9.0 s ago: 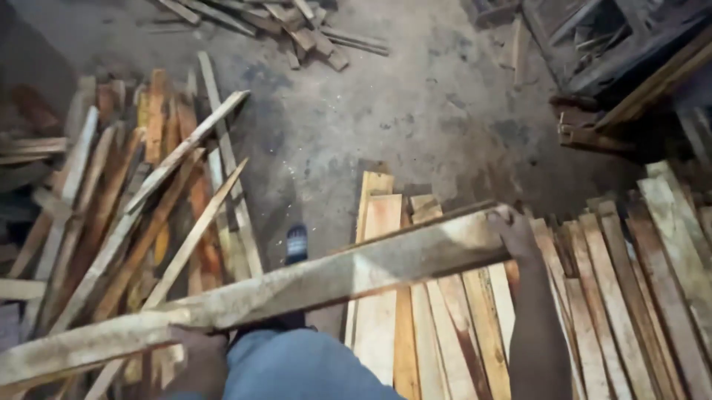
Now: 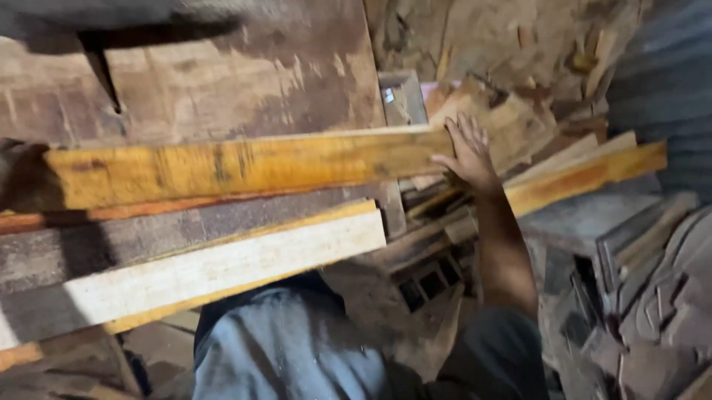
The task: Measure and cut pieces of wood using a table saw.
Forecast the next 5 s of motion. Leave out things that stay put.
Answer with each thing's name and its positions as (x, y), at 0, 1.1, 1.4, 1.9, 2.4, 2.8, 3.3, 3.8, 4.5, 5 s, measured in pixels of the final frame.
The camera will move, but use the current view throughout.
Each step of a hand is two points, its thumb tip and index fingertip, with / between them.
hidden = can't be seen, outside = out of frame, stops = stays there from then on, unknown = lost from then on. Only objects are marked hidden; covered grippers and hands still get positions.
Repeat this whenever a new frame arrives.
stack of long yellow wooden planks: (222, 172) (219, 161) (226, 161) (225, 165) (224, 168) (200, 178) (102, 172) (36, 199) (76, 197) (22, 214)
left hand: (88, 230)/(79, 201) (316, 186)/(314, 121) (318, 188)/(315, 123) (321, 186)/(315, 121) (323, 192)/(318, 131) (325, 193)/(314, 133) (277, 165)/(258, 128) (191, 168)/(160, 162) (304, 166)/(282, 143) (172, 185)/(173, 163)
right hand: (433, 160)/(449, 120) (441, 166)/(467, 136) (444, 165)/(466, 142) (438, 167)/(465, 139) (430, 176)/(467, 142) (431, 181)/(465, 151) (376, 140)/(374, 94) unknown

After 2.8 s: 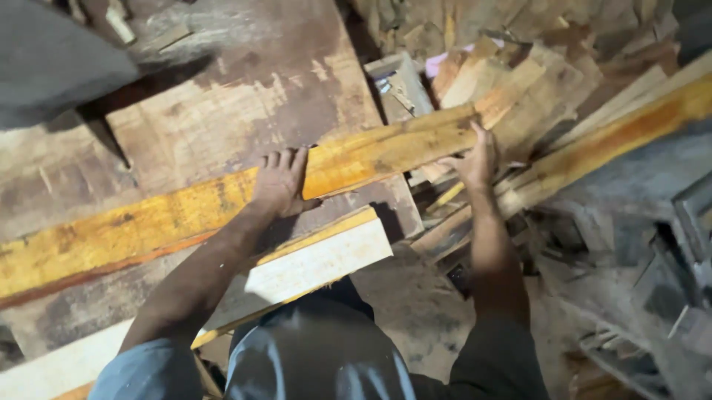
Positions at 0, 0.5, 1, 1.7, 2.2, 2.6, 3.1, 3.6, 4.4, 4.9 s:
stack of long yellow wooden planks: (200, 208) (125, 212) (77, 243) (117, 234) (69, 258) (5, 281) outside outside outside outside
left hand: (324, 204)/(304, 145) (272, 183)/(250, 149) (195, 198)/(171, 195) (300, 180)/(278, 159) (178, 218)/(180, 195) unknown
right hand: (445, 173)/(478, 134) (370, 141)/(360, 93) unknown

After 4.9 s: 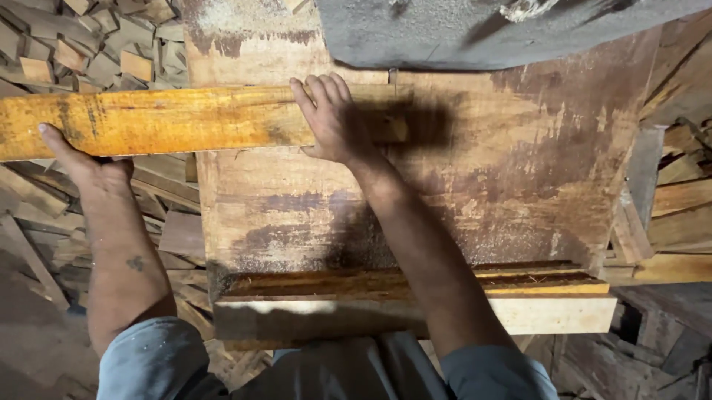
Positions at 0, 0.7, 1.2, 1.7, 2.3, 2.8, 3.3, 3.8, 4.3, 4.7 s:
stack of long yellow wooden planks: (156, 121) (157, 103) (149, 77) (167, 178) (165, 173) (163, 142) (159, 117) (163, 95) (157, 62) (156, 168)
left hand: (37, 129)/(74, 107) (32, 110)/(70, 90) (32, 93)/(67, 69) (71, 187)/(112, 163) (60, 183)/(95, 161) (47, 148)/(79, 125) (41, 121)/(86, 102) (35, 93)/(78, 72) (36, 70)/(82, 61) (73, 187)/(101, 164)
right hand: (301, 148)/(295, 80) (303, 136)/(300, 56) (307, 106)/(298, 23) (310, 218)/(308, 160) (303, 207)/(304, 149) (306, 170)/(303, 110) (308, 149)/(307, 80) (305, 117)/(303, 47) (314, 92)/(299, 12) (310, 197)/(310, 140)

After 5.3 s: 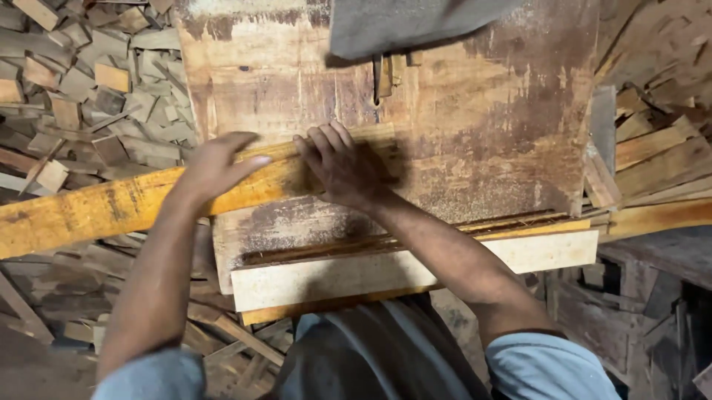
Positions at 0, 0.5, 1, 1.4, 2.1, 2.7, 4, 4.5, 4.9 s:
stack of long yellow wooden planks: (150, 200) (143, 208) (362, 184) (449, 170) (414, 186) (427, 213) (266, 269) (268, 261) (276, 255)
short white wooden plank: (414, 269) (414, 269) (414, 269) (414, 269) (400, 270) (468, 157) (471, 143) (479, 140) (484, 142)
left hand: (261, 150)/(242, 126) (313, 162)/(292, 144) (553, 140)/(509, 125) (612, 131)/(563, 123) (445, 311)/(450, 247) (518, 197)/(525, 146) (400, 199)/(371, 155) (403, 194)/(377, 152) (405, 195)/(379, 151)
right hand: (314, 174)/(297, 136) (347, 182)/(318, 143) (559, 184)/(578, 128) (654, 146)/(650, 134) (634, 157)/(638, 151) (652, 150)/(656, 143) unknown

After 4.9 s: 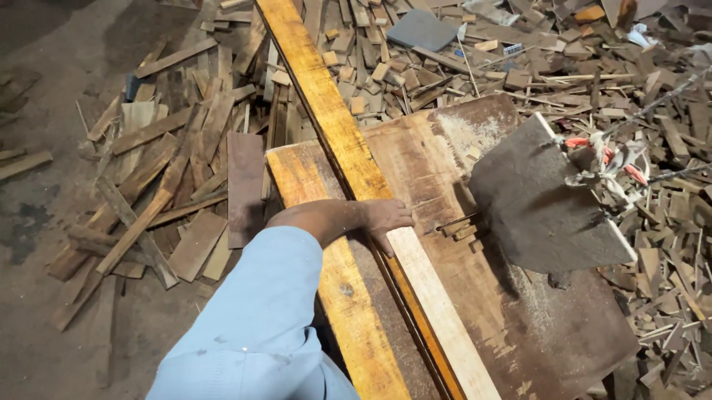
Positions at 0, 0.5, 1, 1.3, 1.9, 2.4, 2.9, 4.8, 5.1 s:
stack of long yellow wooden planks: (347, 144) (424, 274) (434, 308) (418, 272) (381, 182) (376, 177) (379, 180) (320, 87) (354, 108)
short white wooden plank: (445, 320) (458, 341) (463, 360) (462, 360) (460, 355) (457, 357) (456, 355) (409, 246) (477, 325)
left hand: (387, 256)/(412, 224) (395, 257)/(425, 237) (388, 251)/(422, 224) (387, 256)/(422, 228) (378, 254)/(420, 221) (388, 255)/(420, 223) (390, 253)/(422, 226) (332, 177)/(375, 156) (357, 185)/(390, 170)

